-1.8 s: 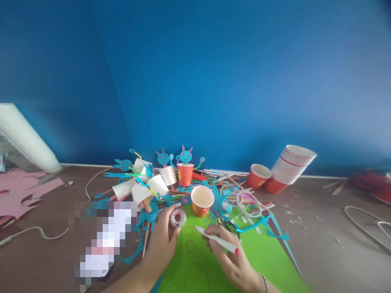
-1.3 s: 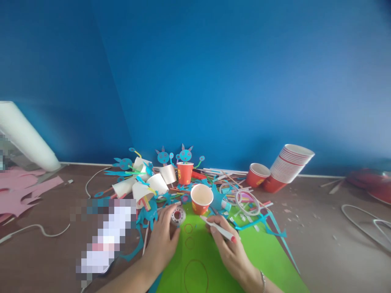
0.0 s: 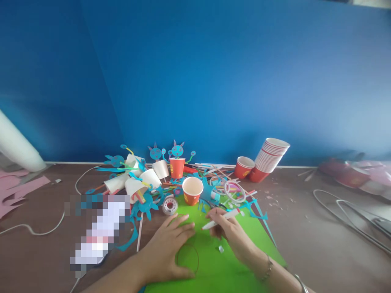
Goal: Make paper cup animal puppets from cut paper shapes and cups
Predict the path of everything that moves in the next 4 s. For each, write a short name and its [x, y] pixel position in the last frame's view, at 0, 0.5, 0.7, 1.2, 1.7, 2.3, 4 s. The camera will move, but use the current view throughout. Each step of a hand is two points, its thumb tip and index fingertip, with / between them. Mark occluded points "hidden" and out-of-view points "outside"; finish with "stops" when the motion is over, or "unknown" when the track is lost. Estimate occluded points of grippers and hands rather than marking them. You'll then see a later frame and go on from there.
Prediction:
white marker with red end: [221, 219] [214, 220] [217, 219] [218, 244] [216, 246] [216, 248] hidden
green paper sheet: [211, 247] [209, 236] [209, 236] [208, 242] [213, 245] stops
left hand: [191, 284]/[200, 234] [189, 266]/[194, 220] [189, 267]/[193, 222] [185, 250]/[195, 224] [184, 250]/[194, 224] [184, 250]/[193, 224] [183, 237]/[191, 222]
right hand: [210, 210]/[209, 223] [201, 215]/[203, 225] [204, 214]/[204, 224] [203, 241]/[212, 246] [203, 244]/[211, 248] [204, 245]/[211, 249] unknown

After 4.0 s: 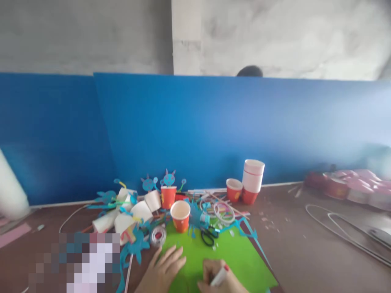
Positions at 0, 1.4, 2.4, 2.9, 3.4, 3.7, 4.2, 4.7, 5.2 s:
white marker with red end: hidden [214, 281] [216, 282] [219, 285] [219, 289] [219, 291] [222, 286] stops
left hand: [179, 288]/[188, 265] outside/[189, 268] stops

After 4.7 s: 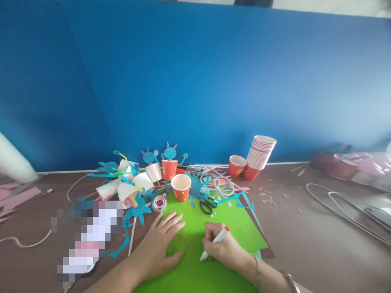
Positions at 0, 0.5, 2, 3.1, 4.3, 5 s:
white marker with red end: [215, 243] [215, 242] [214, 234] [217, 236] [216, 241] [215, 238]
right hand: [204, 244]/[209, 245] [205, 243]/[209, 244] [204, 229]/[210, 235] [208, 238]/[213, 238] [207, 243]/[211, 243] [205, 236]/[211, 238]

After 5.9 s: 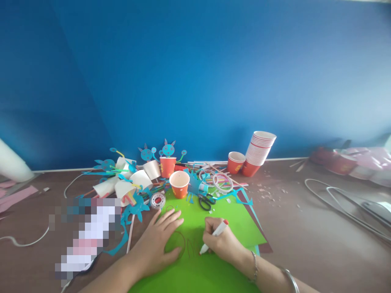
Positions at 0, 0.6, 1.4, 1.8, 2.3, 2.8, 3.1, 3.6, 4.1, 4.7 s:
right hand: [206, 238]/[210, 237] [199, 241]/[205, 243] [198, 240]/[204, 243] [197, 239]/[204, 241] [197, 233]/[204, 237] [199, 234]/[205, 238] [201, 237]/[206, 240] [198, 236]/[205, 239] stops

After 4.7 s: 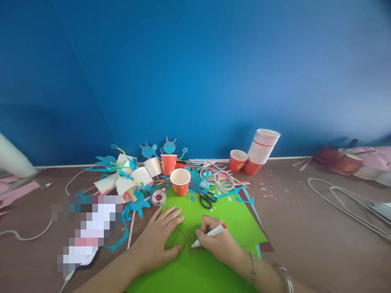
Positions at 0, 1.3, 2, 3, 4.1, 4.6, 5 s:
white marker with red end: [209, 235] [216, 230] [214, 231] [214, 234] [214, 232] [214, 234] [224, 213]
left hand: [178, 247]/[186, 221] [176, 247]/[185, 220] [176, 247]/[186, 221] [176, 246]/[186, 220] [176, 246]/[186, 221] [176, 246]/[185, 220] [171, 226]/[177, 215]
right hand: [198, 232]/[206, 236] [203, 228]/[210, 232] [204, 229]/[210, 233] [204, 233]/[210, 235] [204, 230]/[210, 233] [203, 232]/[210, 234] [213, 202]/[220, 215]

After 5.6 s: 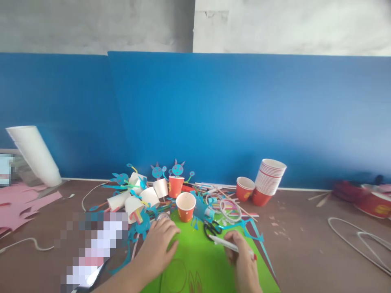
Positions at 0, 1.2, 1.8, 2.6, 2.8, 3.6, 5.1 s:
white marker with red end: [233, 247] [199, 233] [193, 244] stops
left hand: [174, 240]/[182, 236] [167, 248]/[174, 251] [164, 262]/[170, 264] stops
right hand: [233, 230]/[224, 243] [189, 227]/[190, 235] [182, 239]/[187, 245] [181, 241]/[186, 247] [182, 242]/[186, 247] [183, 240]/[187, 246] [185, 240]/[188, 246]

